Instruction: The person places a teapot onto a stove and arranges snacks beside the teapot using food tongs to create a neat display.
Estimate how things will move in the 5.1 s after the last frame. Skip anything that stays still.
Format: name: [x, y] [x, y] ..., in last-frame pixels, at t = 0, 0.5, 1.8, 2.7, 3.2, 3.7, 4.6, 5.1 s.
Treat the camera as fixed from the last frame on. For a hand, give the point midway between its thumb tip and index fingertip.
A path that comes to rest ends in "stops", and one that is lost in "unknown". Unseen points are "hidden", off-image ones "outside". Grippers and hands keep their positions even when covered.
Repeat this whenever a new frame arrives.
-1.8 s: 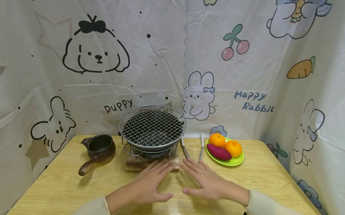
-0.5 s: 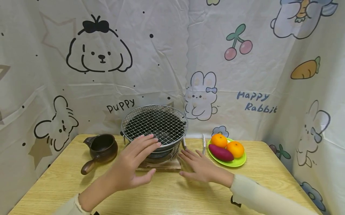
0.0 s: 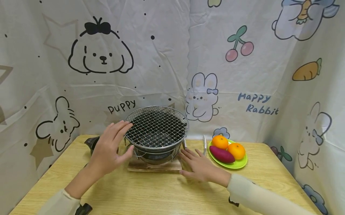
dark brown clay teapot with side handle: [95, 145] [95, 145] [95, 145] [95, 145] [110, 146] stops
left hand: [133, 133] [117, 132] [103, 147] [100, 151] [100, 150] [96, 151] [93, 154] [91, 158]

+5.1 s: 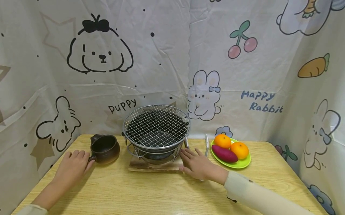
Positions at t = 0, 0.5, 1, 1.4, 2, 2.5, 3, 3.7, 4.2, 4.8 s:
left hand: [92, 159] [90, 159] [90, 158] [90, 158] [90, 158] [91, 158] [91, 158] [95, 152] stops

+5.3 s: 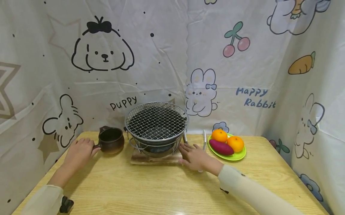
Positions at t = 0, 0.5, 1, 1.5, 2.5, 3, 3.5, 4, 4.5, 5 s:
dark brown clay teapot with side handle: [111, 141] [105, 131] [100, 120] [103, 109] [116, 97] [125, 94] [133, 93] [138, 93] [143, 98] [144, 102]
left hand: [97, 147] [90, 140] [84, 131] [85, 121] [97, 106] [107, 101] [117, 101] [124, 102] [129, 105] [130, 107]

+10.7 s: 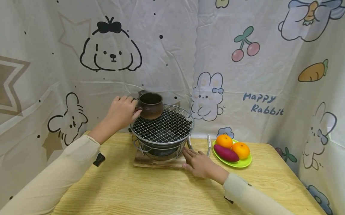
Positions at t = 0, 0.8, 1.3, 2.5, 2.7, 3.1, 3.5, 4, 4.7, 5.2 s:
left hand: [138, 107] [137, 105] [138, 104] [131, 110] [129, 112] [124, 117] [124, 125] [130, 139] [138, 149] [141, 150]

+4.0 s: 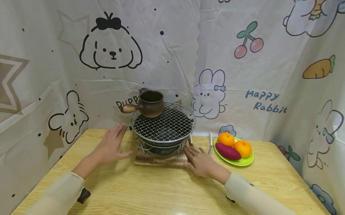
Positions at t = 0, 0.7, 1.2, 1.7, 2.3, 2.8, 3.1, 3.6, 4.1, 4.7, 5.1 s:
left hand: [131, 137] [139, 147] [142, 149] [143, 149] stops

